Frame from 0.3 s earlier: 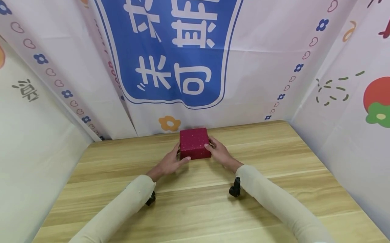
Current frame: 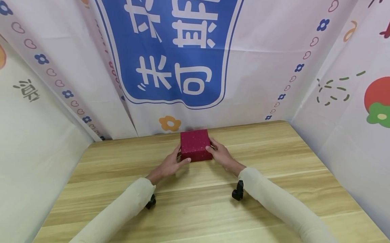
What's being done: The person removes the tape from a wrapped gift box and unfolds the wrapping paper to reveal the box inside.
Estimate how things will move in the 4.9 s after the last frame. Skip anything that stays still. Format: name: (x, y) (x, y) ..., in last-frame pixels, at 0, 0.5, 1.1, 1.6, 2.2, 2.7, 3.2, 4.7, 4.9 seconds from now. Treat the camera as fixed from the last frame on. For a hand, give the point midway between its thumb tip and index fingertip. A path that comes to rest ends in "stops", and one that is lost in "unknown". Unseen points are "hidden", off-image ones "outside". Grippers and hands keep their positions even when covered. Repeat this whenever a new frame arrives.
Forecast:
gift box wrapped in red speckled paper: (196, 146) (197, 151) (198, 154) (199, 153) (198, 151) (199, 151) (199, 152) (198, 155) (199, 156)
left hand: (181, 149) (182, 155) (177, 149) (182, 146) (181, 146) (182, 147) (178, 136) (183, 153) (180, 147)
right hand: (202, 141) (205, 146) (207, 144) (203, 141) (203, 139) (207, 132) (207, 133) (204, 139) (202, 143)

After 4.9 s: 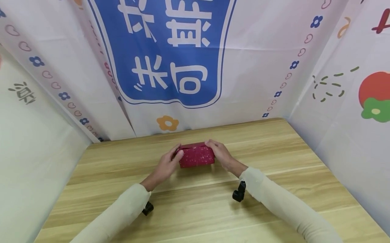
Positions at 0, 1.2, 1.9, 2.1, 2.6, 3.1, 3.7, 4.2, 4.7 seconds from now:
left hand: (177, 146) (182, 156) unknown
right hand: (200, 142) (199, 152) stops

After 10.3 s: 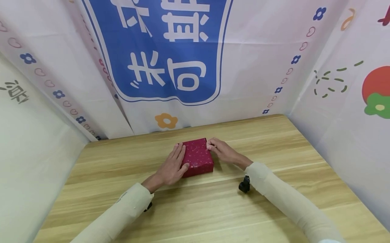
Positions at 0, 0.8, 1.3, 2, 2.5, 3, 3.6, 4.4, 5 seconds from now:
right hand: (203, 148) (204, 148) (205, 148) (206, 147) (208, 144) (211, 144) (201, 149) (200, 147) (202, 145)

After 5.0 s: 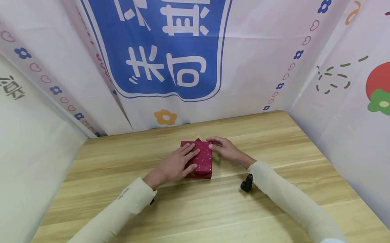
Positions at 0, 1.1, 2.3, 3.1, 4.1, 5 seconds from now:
right hand: (202, 143) (202, 152) stops

